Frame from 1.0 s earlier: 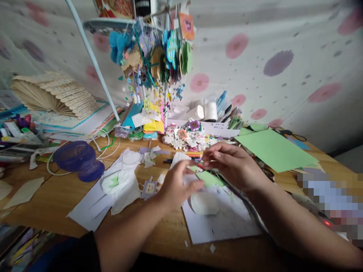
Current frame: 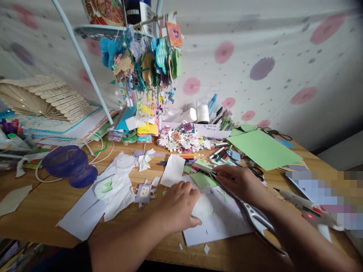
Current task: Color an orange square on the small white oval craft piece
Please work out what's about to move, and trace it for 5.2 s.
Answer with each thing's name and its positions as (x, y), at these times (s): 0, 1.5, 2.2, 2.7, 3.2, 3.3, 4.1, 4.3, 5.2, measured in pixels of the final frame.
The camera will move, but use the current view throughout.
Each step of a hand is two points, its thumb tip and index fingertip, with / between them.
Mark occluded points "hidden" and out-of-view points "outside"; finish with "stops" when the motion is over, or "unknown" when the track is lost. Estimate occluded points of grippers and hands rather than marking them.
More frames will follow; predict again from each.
white oval craft piece: (201, 206) (201, 206) (201, 206) (201, 206) (203, 205) (205, 208) (201, 200) (205, 199) (200, 203)
yellow marker: hidden hidden (187, 172) (242, 165) (248, 179) (245, 185) (231, 204) (232, 205) (241, 201)
left hand: (201, 226)/(197, 201) (173, 175)/(168, 171) (202, 197)/(200, 175) (163, 154)/(166, 155) (206, 217)/(200, 190) (212, 238)/(207, 197) (206, 208)/(202, 193) (211, 207)/(199, 207) (194, 190)/(193, 194)
right hand: (218, 177)/(213, 173) (204, 144)/(200, 141) (191, 179)/(182, 177) (243, 166)/(236, 160) (242, 183)/(236, 170) (236, 181)/(233, 174) (212, 196)/(215, 195) (213, 198)/(216, 201) (222, 192)/(229, 200)

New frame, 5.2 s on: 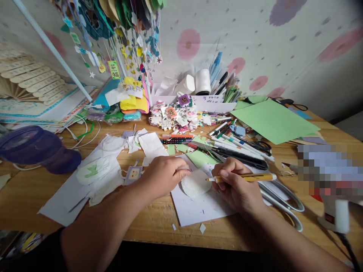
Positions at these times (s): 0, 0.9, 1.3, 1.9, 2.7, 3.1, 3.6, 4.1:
yellow marker: (243, 178) (228, 171) (222, 170) (215, 173) (181, 159) (188, 157) stops
left hand: (188, 170)/(187, 174) (182, 172)/(178, 167) (174, 170)/(173, 169) (187, 170)/(186, 171) (172, 158)/(170, 158) (161, 147)/(163, 149) (165, 146)/(164, 151) (161, 145)/(165, 148)
right hand: (221, 170)/(229, 179) (213, 167)/(213, 168) (216, 166)/(213, 166) (215, 168)/(215, 170) unknown

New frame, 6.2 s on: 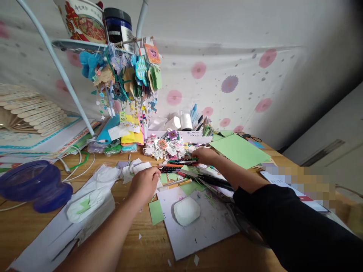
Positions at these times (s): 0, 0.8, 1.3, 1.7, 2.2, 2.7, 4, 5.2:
black brush pen with magenta end: hidden (200, 174) (223, 182) (212, 195) (209, 198) (210, 197) (221, 211) (221, 212)
left hand: (156, 174)/(160, 176) (181, 191)/(176, 203) (180, 196)/(184, 197) (178, 210)/(182, 207) (177, 213)/(179, 207) (177, 213)/(178, 207) (182, 223)/(178, 205) (182, 222)/(178, 205)
right hand: (193, 157)/(193, 155) (184, 178)/(188, 184) (208, 188)/(216, 191) (191, 203)/(197, 206) (187, 206)/(192, 207) (188, 206)/(193, 209) (202, 207)/(207, 214) (201, 206)/(207, 213)

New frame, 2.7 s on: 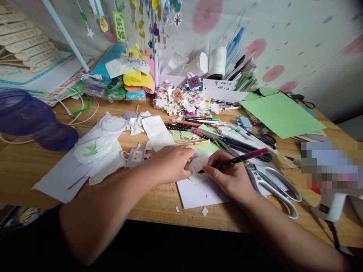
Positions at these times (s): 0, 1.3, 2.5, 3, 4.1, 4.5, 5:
black brush pen with magenta end: (235, 160) (248, 176) (248, 177) (240, 178) (251, 171) stops
left hand: (188, 169)/(189, 164) (193, 179)/(190, 162) stops
right hand: (203, 165)/(209, 168) (220, 168)/(226, 175) (219, 167)/(226, 175) (211, 170)/(216, 174) (223, 161)/(229, 167) stops

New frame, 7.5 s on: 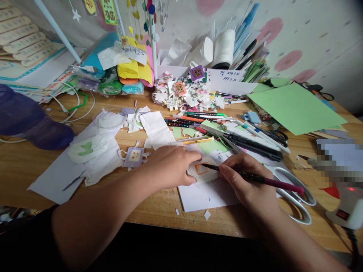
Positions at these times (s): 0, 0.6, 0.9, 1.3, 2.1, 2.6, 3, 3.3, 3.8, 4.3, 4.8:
black brush pen with magenta end: (252, 178) (246, 182) (245, 183) (254, 181) (261, 171) (264, 173) (252, 175) (249, 177) (253, 177) (252, 178) (256, 179)
left hand: (194, 179)/(198, 164) (194, 179)/(197, 162) (194, 179)/(197, 163) (194, 179)/(197, 163) (188, 176)/(195, 156) (195, 181)/(196, 158) (197, 183)/(194, 163) stops
right hand: (220, 166)/(224, 171) (216, 171)/(221, 174) (217, 171)/(221, 174) (220, 169)/(226, 174) (230, 161)/(226, 165) (233, 162)/(232, 168) (215, 166)/(221, 171) (214, 169)/(219, 173) (214, 170)/(220, 176) (212, 170)/(218, 176) (215, 170)/(222, 177)

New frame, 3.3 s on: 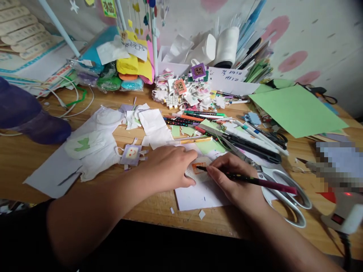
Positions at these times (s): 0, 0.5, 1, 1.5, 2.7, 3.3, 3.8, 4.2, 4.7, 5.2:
black brush pen with magenta end: (246, 179) (250, 180) (248, 180) (252, 181) (252, 188) (254, 186) (251, 188) (260, 188) (258, 187) (254, 187)

